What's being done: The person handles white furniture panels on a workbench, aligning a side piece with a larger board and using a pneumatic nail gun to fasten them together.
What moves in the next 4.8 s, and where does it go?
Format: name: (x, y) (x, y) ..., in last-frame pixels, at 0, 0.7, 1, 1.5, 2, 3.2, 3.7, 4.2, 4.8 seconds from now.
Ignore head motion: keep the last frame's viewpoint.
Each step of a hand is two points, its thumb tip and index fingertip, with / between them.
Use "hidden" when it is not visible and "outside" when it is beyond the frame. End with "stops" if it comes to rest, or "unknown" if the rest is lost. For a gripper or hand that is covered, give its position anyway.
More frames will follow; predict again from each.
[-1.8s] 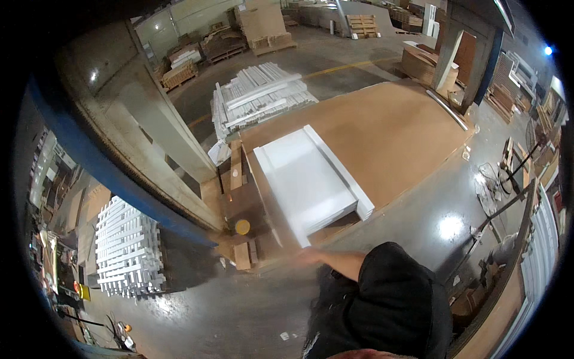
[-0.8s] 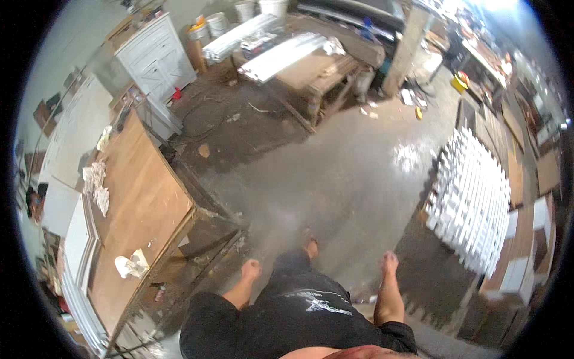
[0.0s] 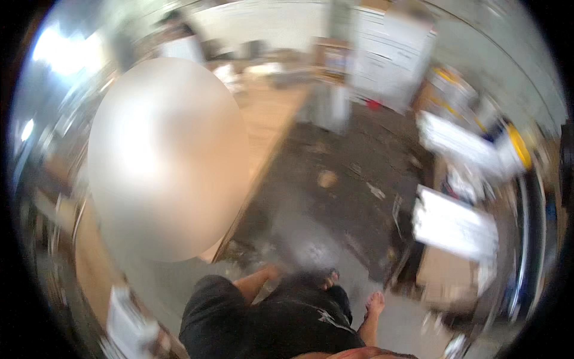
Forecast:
white side panel with two legs: (339, 108) (339, 108) (339, 108) (339, 108) (339, 108) (328, 93) (345, 52) (352, 27) (252, 88)
left hand: (285, 270)/(283, 266) (324, 130)/(322, 128) (299, 104)/(291, 104) (303, 87)/(297, 93) (334, 54)/(330, 54) (333, 79)/(330, 83) (363, 52)/(355, 47) (379, 42)/(359, 35) (327, 126)/(323, 132)
right hand: (376, 295)/(376, 293) (376, 139)/(375, 142) (363, 106)/(361, 108) (365, 83)/(363, 86) (359, 86)/(357, 90) (352, 94)/(349, 101) (354, 72)/(348, 79) (357, 33)/(350, 35) (300, 44)/(292, 39)

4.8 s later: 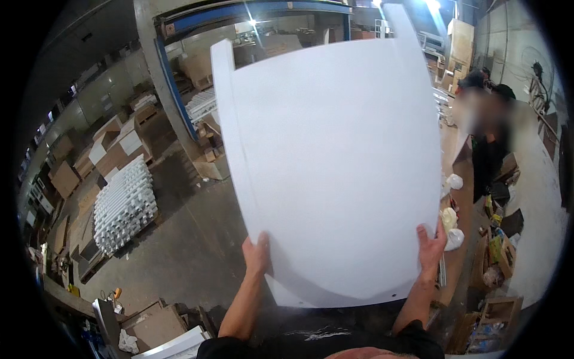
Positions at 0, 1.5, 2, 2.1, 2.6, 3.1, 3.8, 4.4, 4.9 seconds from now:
white side panel with two legs: (334, 172) (305, 212) (317, 197) (316, 198) (315, 208) (303, 209) (304, 200) (312, 211) (311, 221)
gray pneumatic nail gun: (425, 257) (425, 257) (425, 257) (425, 257) (426, 253) (352, 302) (247, 273) (232, 254) (248, 252)
left hand: (263, 232)/(268, 234) (297, 166)/(287, 168) (295, 168)/(296, 164) (272, 192)/(272, 181) (255, 227)/(256, 234) (255, 232)/(253, 237) (258, 224)/(269, 231) (271, 242)/(276, 251) (281, 251)/(288, 260)
right hand: (423, 226)/(434, 214) (325, 249)/(322, 250) (378, 238)/(375, 242) (399, 251)/(403, 251) (423, 256)/(436, 240) (345, 299)/(351, 301) (241, 267)/(255, 282) (234, 244)/(238, 258) (250, 239)/(254, 263)

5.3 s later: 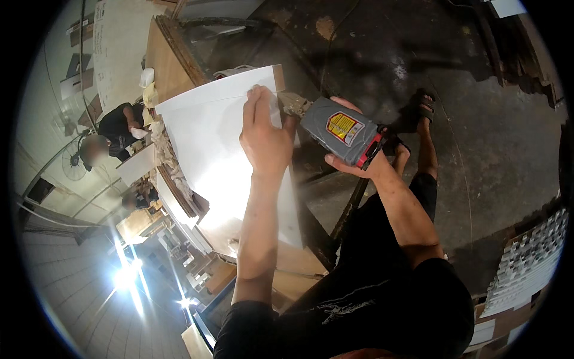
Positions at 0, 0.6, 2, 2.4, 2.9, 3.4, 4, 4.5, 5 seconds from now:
white side panel with two legs: (224, 153) (224, 152) (255, 158) (266, 168) (272, 186) (272, 190) (275, 189) (249, 171) (222, 159)
gray pneumatic nail gun: (339, 132) (340, 130) (366, 172) (352, 216) (377, 210) (354, 223) (352, 231) (371, 224) (359, 89)
left hand: (285, 117)/(266, 89) (287, 118)/(267, 90) (295, 222)/(275, 213) (299, 220)/(258, 197) (299, 223)/(264, 195) (298, 224)/(263, 197) (298, 225)/(263, 196) (301, 223)/(268, 207) (329, 234)/(304, 227)
right hand: (327, 160)/(334, 101) (329, 160)/(332, 100) (392, 186)/(385, 163) (371, 236)/(360, 203) (389, 237)/(373, 208) (363, 249)/(347, 209) (359, 257)/(335, 214) (399, 227)/(378, 174) (410, 93)/(374, 17)

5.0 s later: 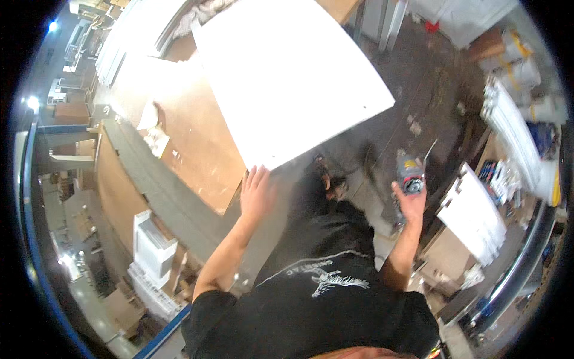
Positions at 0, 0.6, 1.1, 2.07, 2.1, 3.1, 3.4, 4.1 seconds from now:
white side panel with two legs: (283, 76) (274, 56) (278, 68) (256, 136) (256, 136) (245, 177) (224, 201) (99, 275)
gray pneumatic nail gun: (410, 177) outside outside outside outside hidden hidden hidden
left hand: (273, 188)/(266, 168) (285, 169)/(267, 159) (320, 146)/(300, 153) (346, 201)/(338, 192) (345, 205)/(339, 194) (311, 216)/(308, 196) (285, 233)/(289, 213) (175, 301)/(179, 297)
right hand: (395, 185)/(418, 160) (398, 30)/(388, 0) (329, 4)/outside (322, 192)/(328, 194) (321, 197)/(327, 200) (194, 127)/(188, 122) (161, 141)/(151, 133) (83, 221)/(81, 196)

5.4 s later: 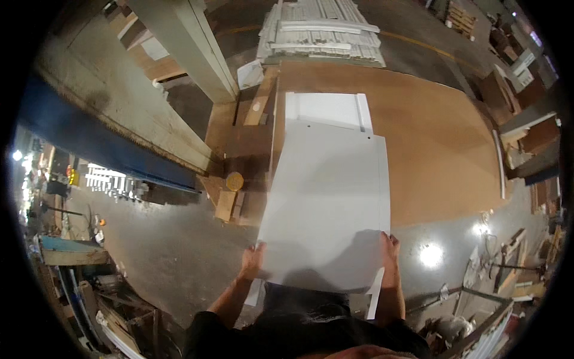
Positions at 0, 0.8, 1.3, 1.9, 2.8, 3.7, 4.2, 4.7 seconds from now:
white side panel with two legs: (327, 208) (332, 152) (332, 154) (330, 156) (321, 179) hidden hidden hidden
left hand: (261, 243)/(261, 249) (289, 203)/(278, 201) (296, 237)/(281, 229) (273, 239)/(280, 240) (260, 288)/(259, 283) outside/(167, 355) outside unknown
right hand: (385, 232)/(383, 237) (374, 181)/(380, 178) (370, 232)/(381, 222) (378, 230)/(374, 233) (311, 255)/(312, 254) (146, 308)/(148, 307) (159, 340)/(159, 337) outside

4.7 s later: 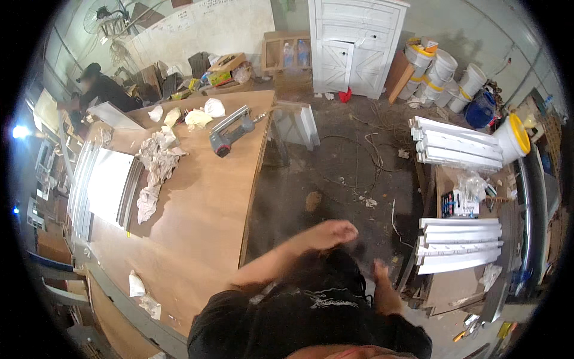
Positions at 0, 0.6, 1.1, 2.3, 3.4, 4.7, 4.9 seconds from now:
white side panel with two legs: (309, 126) (269, 122) (270, 133) (257, 52) (147, 221) (223, 244) (213, 242)
left hand: (354, 236)/(355, 236) (293, 95)/(280, 97) (278, 98)/(264, 106) (329, 68)/(309, 71) (237, 302)/(232, 312) (247, 322)/(256, 322) (239, 318)/(244, 324)
right hand: (374, 259)/(372, 260) (346, 144)/(346, 148) (308, 109)/(309, 118) (288, 46)/(279, 45) (191, 113)/(186, 112) (283, 217)/(277, 206) (273, 214)/(266, 203)

